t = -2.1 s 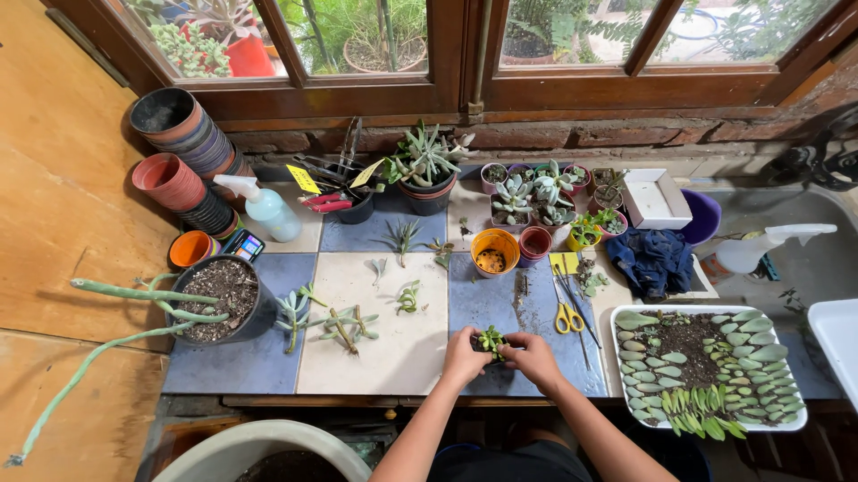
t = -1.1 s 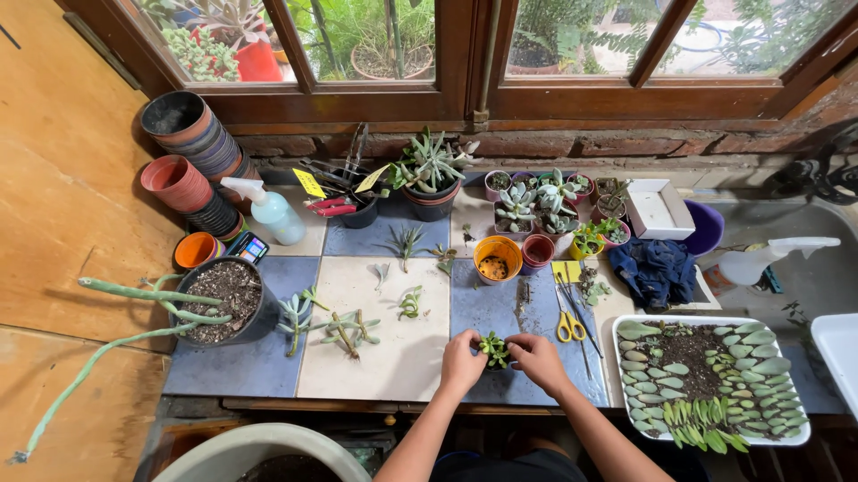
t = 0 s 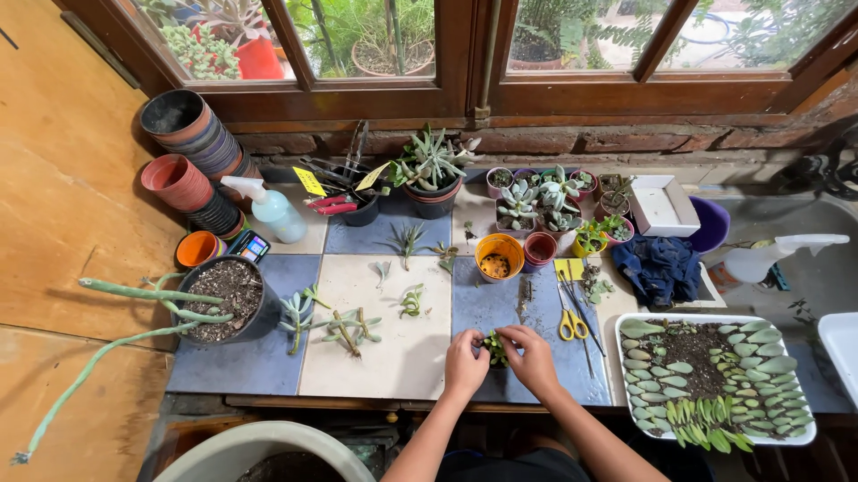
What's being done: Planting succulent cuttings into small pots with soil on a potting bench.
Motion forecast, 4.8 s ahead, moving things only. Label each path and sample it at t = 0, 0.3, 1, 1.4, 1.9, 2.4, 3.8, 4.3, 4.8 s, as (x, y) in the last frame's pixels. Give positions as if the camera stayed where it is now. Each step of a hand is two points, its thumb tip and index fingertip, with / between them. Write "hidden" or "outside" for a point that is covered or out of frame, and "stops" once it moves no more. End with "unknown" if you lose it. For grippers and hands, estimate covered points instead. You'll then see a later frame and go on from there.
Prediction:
small black pot with green succulent: (493, 349) (495, 349) (497, 351) (498, 351) (497, 351) (498, 351) (497, 352) (507, 348) (668, 310)
left hand: (482, 349)/(484, 339) (483, 349)/(484, 341) (485, 355)/(484, 343) (492, 355)/(485, 344) (486, 350)/(484, 345) (489, 350)/(482, 346) (472, 377)/(474, 348) (512, 359)/(510, 348) (612, 316)/(616, 287)
right hand: (501, 338)/(494, 332) (502, 338)/(494, 333) (514, 339)/(507, 331) (525, 341)/(518, 333) (513, 348)/(504, 342) (513, 348)/(504, 339) (474, 372)/(506, 328) (497, 365)/(513, 334) (651, 319)/(682, 281)

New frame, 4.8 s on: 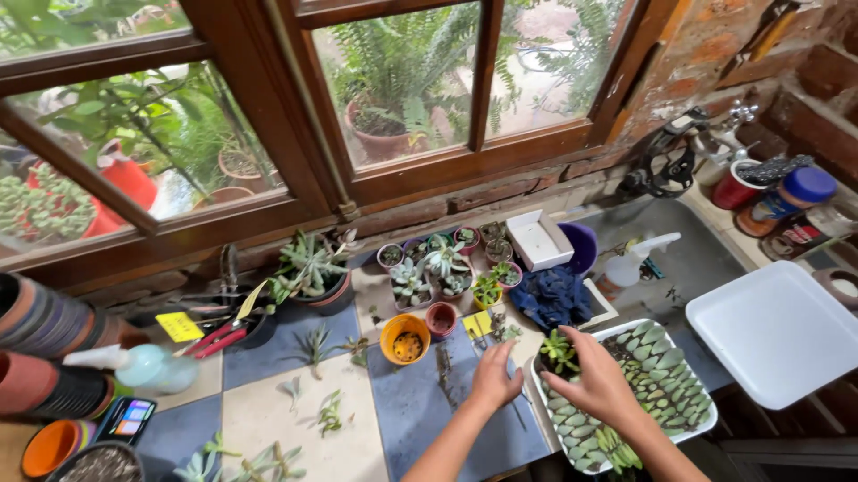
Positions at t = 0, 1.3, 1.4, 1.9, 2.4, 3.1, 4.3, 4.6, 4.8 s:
small black pot with green succulent: (558, 356) (519, 297) stops
small green leafy succulent cutting: (219, 446) (219, 446) (219, 446) (219, 446) (219, 446) (219, 446) (219, 446) (249, 434) (280, 421)
left hand: (520, 369)/(516, 339) (566, 371)/(546, 355) (558, 380)/(544, 371) (502, 417)/(505, 395) (414, 403)/(377, 385) outside (210, 473)/outside (221, 442)/(228, 436) (217, 441)/(228, 434)
right hand: (543, 374)/(559, 327) (515, 312)/(524, 275) (516, 314)/(528, 274) (508, 410)/(495, 393) (409, 412)/(383, 408) (413, 400)/(399, 386) (429, 454)/(439, 451) (450, 448)/(459, 447) (469, 446)/(477, 442)

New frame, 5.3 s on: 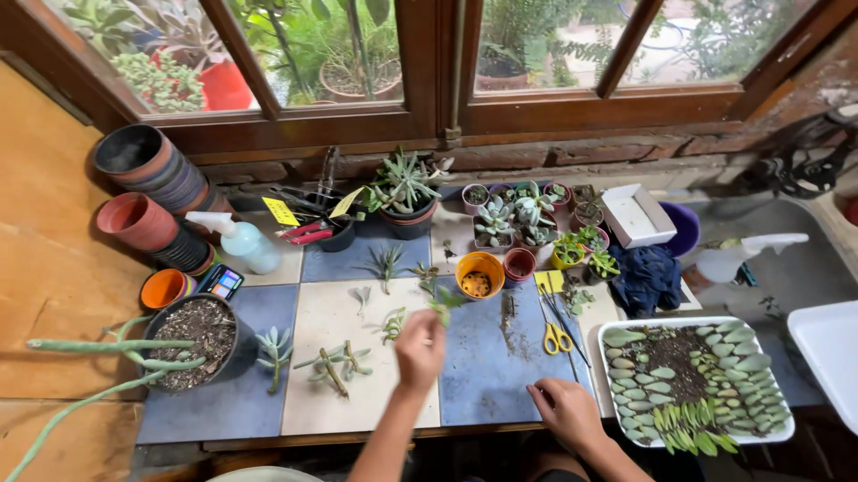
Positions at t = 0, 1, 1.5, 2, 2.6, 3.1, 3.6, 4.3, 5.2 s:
small green leafy succulent cutting: (444, 305) (520, 308) (494, 345) (494, 331) (512, 336) (484, 355) (475, 357) (492, 345) (501, 332)
left hand: (443, 316)/(444, 318) (525, 330)/(526, 337) (497, 363)/(499, 367) (500, 350)/(500, 356) (516, 355)/(513, 360) (489, 373)/(488, 379) (481, 375)/(478, 380) (497, 363)/(494, 368) (505, 351)/(502, 356)
right hand: (529, 390)/(537, 394) (581, 353)/(583, 361) (588, 273)/(618, 244) (563, 296)/(566, 300) (575, 330)/(578, 338) (567, 341)/(570, 350) (566, 343)/(568, 352) (589, 286)/(622, 263) (584, 276)/(623, 248)

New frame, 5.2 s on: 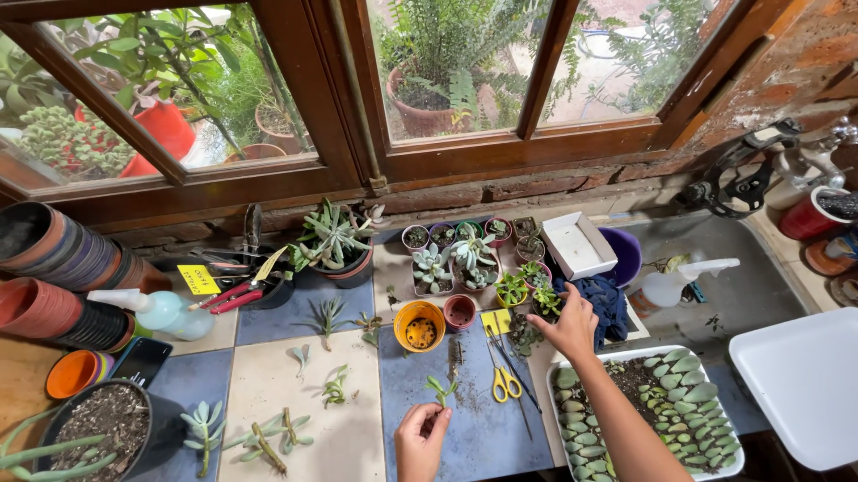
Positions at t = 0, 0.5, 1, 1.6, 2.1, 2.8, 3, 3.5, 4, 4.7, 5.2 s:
small black pot with green succulent: (547, 304) (497, 358) (393, 388) (401, 390) stops
small green leafy succulent cutting: (441, 390) (445, 353) (438, 362) (549, 353) (606, 324) (677, 322) (679, 321) (685, 321) (595, 275) (556, 266) (549, 267)
left hand: (447, 411)/(444, 415) (449, 373)/(452, 372) (440, 385)/(441, 385) (533, 366)/(534, 359) (569, 330)/(579, 311) (552, 278)/(552, 281) (551, 276)/(552, 279) (557, 259)/(561, 264) (491, 378)/(494, 371) (477, 387)/(483, 387) (479, 385)/(485, 375)
right hand: (527, 317)/(565, 285) (487, 378)/(500, 332) (413, 401)/(416, 397) (577, 361)/(549, 348) (607, 326)/(599, 317) (691, 318)/(673, 311) (693, 317)/(675, 311) (698, 315)/(678, 310) (601, 264)/(592, 269) (548, 269)/(551, 268) (545, 271)/(551, 270)

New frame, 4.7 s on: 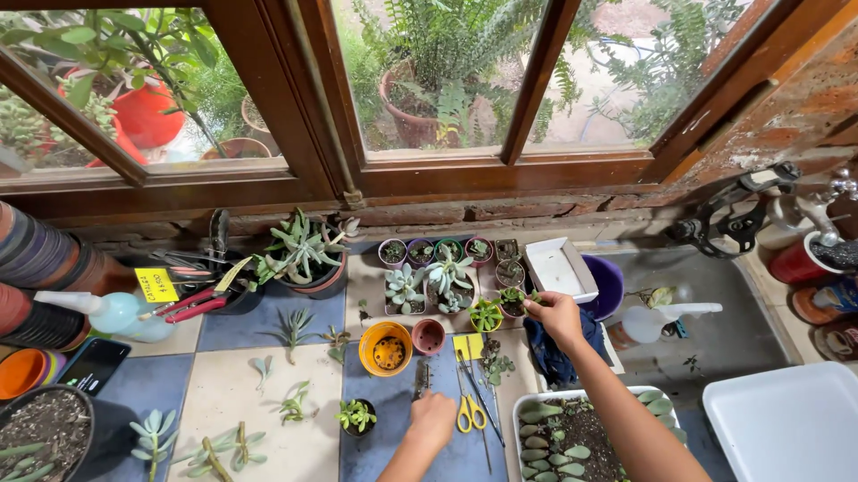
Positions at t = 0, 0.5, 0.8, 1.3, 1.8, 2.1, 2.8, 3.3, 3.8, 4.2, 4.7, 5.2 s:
left hand: (437, 419)/(444, 418) (439, 419)/(446, 408) (439, 419)/(446, 408) (478, 403)/(469, 389) (523, 320)/(516, 311) (520, 311)/(516, 306) (520, 322)/(513, 313) stops

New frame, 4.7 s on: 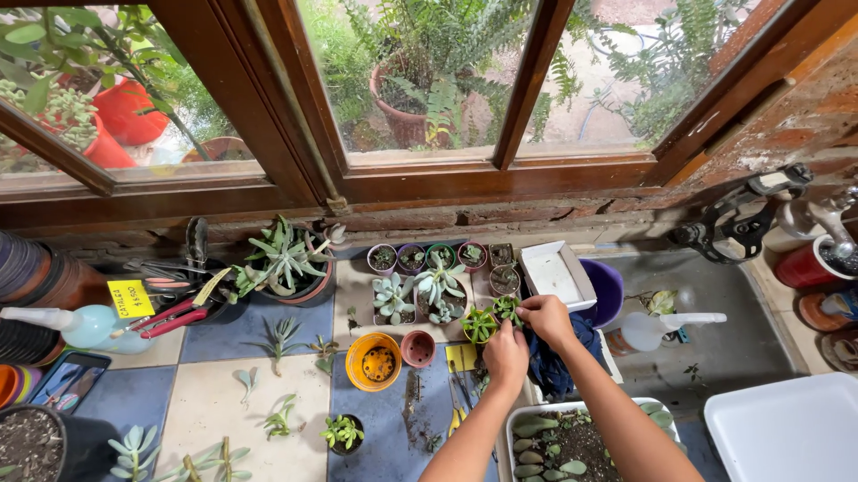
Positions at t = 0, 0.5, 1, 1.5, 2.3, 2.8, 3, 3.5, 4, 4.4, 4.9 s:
small green leafy succulent cutting: (512, 311) (524, 306) (538, 319) (540, 319) (518, 299) (534, 294) (544, 297) (524, 302) (517, 310) stops
left hand: (518, 330)/(511, 321) (519, 329)/(513, 323) (525, 330)/(521, 313) (533, 329)/(531, 325) (513, 341)/(506, 330) (537, 341)/(523, 308) (531, 341)/(514, 313) (525, 347)/(507, 325) (515, 340)/(509, 326) stops
right hand: (519, 310)/(521, 305) (527, 304)/(526, 302) (542, 317)/(541, 316) (530, 337)/(530, 323) (516, 306)/(520, 298) (529, 300)/(534, 291) (540, 304)/(543, 295) (518, 313)/(521, 303) (517, 314)/(520, 307) (515, 316)/(519, 309) (516, 318)/(521, 313)

